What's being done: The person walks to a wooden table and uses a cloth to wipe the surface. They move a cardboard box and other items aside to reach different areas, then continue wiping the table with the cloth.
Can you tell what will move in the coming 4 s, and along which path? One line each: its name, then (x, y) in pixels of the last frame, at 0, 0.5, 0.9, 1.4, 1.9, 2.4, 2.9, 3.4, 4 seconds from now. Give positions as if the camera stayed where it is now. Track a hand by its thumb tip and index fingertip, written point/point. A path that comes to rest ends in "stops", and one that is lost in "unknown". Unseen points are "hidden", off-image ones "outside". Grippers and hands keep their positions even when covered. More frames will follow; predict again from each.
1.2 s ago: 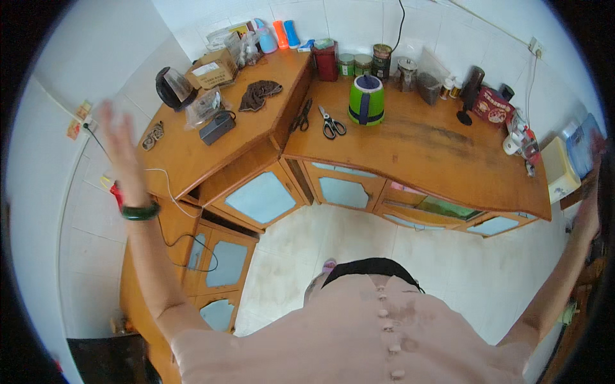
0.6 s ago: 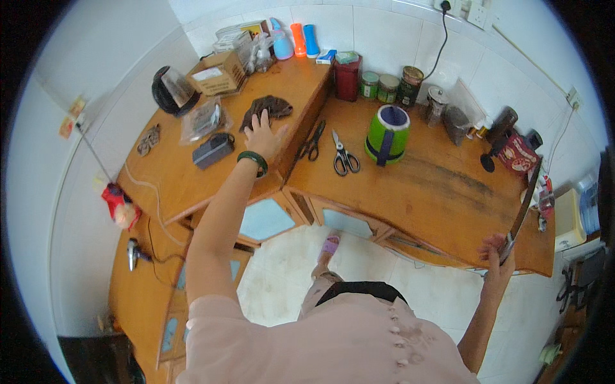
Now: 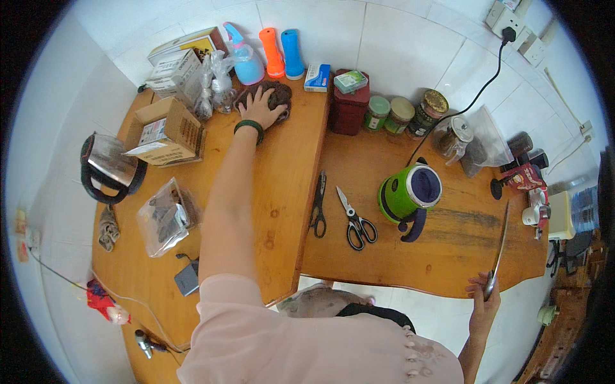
dark brown cloth: (266, 100) (285, 166) (286, 170) (286, 174) (286, 174) (286, 175) (287, 174) (275, 173) (257, 180)
long steel knife: (500, 252) (402, 184) (326, 131) (315, 104) (312, 122) (314, 111) (328, 112) (370, 161) (415, 216)
knotted clear plastic bag with dark contents: (223, 84) (223, 84) (223, 84) (223, 84) (223, 84) (223, 84) (223, 84) (223, 84) (236, 79)
left hand: (283, 109)/(272, 91) (286, 185)/(292, 157) (293, 194)/(295, 157) (295, 196)/(297, 157) unknown
right hand: (478, 284)/(480, 274) (420, 223)/(422, 206) (349, 146)/(348, 134) (338, 115)/(335, 107) (343, 128)/(335, 116) (341, 119)/(335, 109) (352, 128)/(347, 117) (406, 188)/(397, 168) (438, 253)/(438, 231)

